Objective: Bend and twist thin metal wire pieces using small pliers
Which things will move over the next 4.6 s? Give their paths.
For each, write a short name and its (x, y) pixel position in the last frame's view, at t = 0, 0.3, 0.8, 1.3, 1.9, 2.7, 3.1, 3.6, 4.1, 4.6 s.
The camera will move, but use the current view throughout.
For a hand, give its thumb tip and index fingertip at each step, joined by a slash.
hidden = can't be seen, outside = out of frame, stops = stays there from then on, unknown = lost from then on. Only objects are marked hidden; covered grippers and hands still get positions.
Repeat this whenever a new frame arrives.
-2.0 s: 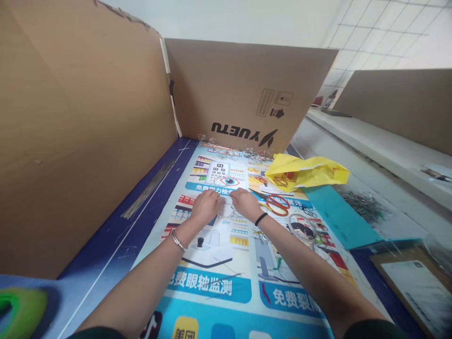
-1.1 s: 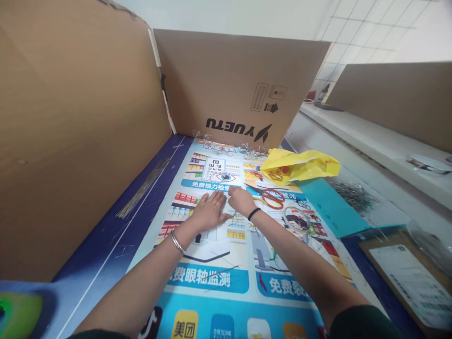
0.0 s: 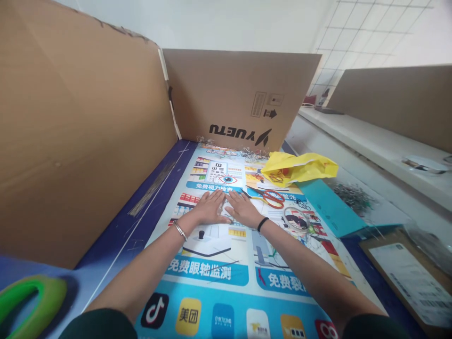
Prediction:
bunch of curved thin wire pieces: (225, 207) (227, 205) (240, 205) (235, 207) (229, 209) stops
left hand: (229, 222)/(226, 195) (224, 207)/(223, 190) (238, 210)/(241, 203) (243, 216)/(243, 204) (216, 201)/(219, 199) (206, 206)/(210, 205) (210, 210)/(213, 207) (208, 206)/(210, 206) (213, 209)/(221, 202) (213, 211)/(221, 202)
right hand: (227, 209)/(226, 196) (231, 201)/(228, 191) (244, 192)/(239, 187) (244, 195)/(239, 191) (250, 194)/(248, 197) (256, 234)/(253, 223) (252, 231)/(253, 224) (256, 217)/(259, 225) (256, 221)/(256, 223) (256, 222)/(255, 224)

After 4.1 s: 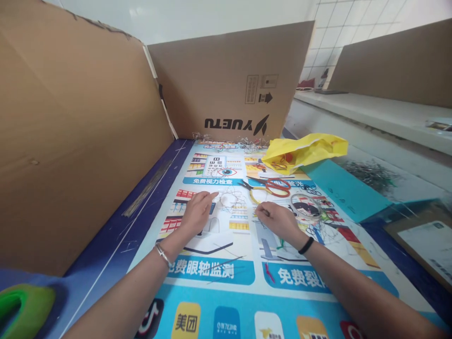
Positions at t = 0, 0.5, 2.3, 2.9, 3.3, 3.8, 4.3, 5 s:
bunch of curved thin wire pieces: (227, 201) (227, 201) (198, 193) hidden hidden hidden hidden hidden
left hand: (210, 202)/(218, 194) (211, 204)/(218, 194) (194, 187)/(191, 192) unknown

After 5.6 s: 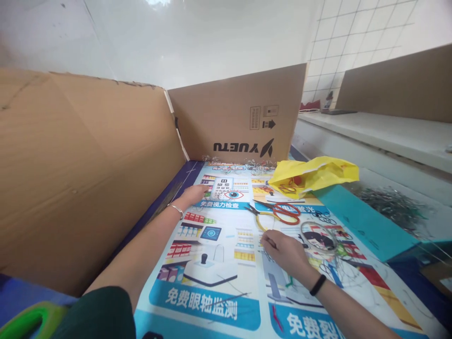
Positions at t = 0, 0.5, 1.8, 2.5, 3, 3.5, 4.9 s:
small cluster of bent wire loops: hidden hidden hidden hidden (230, 272) (217, 253) (212, 253)
right hand: (265, 239)/(266, 244) (265, 240)/(266, 244) (260, 255)/(259, 243) (270, 259)/(264, 249) (256, 255)/(252, 253) (237, 249)/(233, 241) (252, 255)/(240, 255)

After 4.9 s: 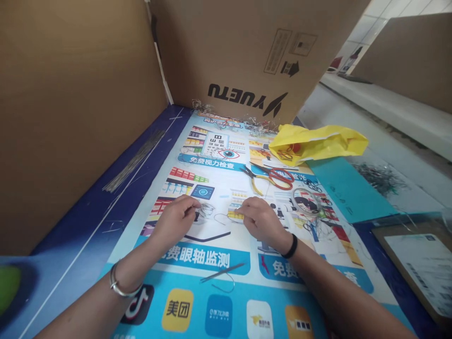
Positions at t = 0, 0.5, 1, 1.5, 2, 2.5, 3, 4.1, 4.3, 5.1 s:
small cluster of bent wire loops: (206, 212) (207, 212) (205, 209) (206, 210) (203, 212) (203, 213) (204, 213) (203, 224) (203, 224) (200, 227)
left hand: (192, 209)/(201, 209) (189, 208)/(199, 210) (187, 210)/(199, 214) (190, 215)/(203, 218) (185, 217)/(191, 227) (184, 214)/(202, 216) (184, 216)/(202, 218) (191, 220)/(204, 221) (191, 219)/(206, 220) (187, 212)/(197, 214)
right hand: (247, 214)/(235, 214) (236, 222)/(222, 217) (237, 226)/(236, 231) (236, 223)/(236, 227) stops

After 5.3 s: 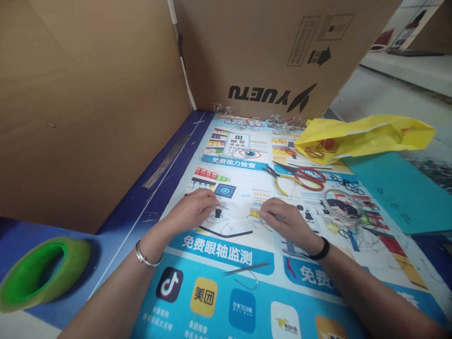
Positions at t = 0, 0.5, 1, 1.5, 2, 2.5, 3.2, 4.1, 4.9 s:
left hand: (213, 210)/(221, 207) (255, 238)/(262, 224) (240, 221)/(249, 205) (218, 203)/(221, 202) (215, 213)/(219, 201) (227, 231)/(235, 203) (246, 236)/(258, 222) (263, 259)/(276, 239) (244, 226)/(261, 217)
right hand: (261, 213)/(262, 221) (274, 196)/(271, 205) (273, 198)/(270, 206) (268, 201)/(269, 210) (268, 202)/(268, 211) (268, 201)/(268, 210) stops

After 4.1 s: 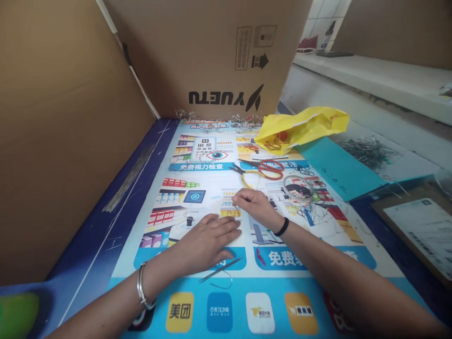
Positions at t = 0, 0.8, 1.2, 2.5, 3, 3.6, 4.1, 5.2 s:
coil of thin silver wire: (298, 189) (298, 189) (298, 189) (298, 189) (296, 178) (294, 169) stops
left hand: (233, 256)/(244, 234) (214, 229)/(230, 216) (235, 227)/(241, 215) (225, 219)/(237, 217) (222, 219)/(237, 217) (221, 221)/(237, 216) (222, 220)/(238, 216) (224, 218)/(235, 217)
right hand: (234, 198)/(236, 207) (234, 197)/(239, 207) (235, 198)/(233, 201) (249, 204)/(248, 201) (304, 191)/(300, 188) (300, 172)/(298, 176) (315, 190)/(306, 186) (231, 196)/(235, 199)

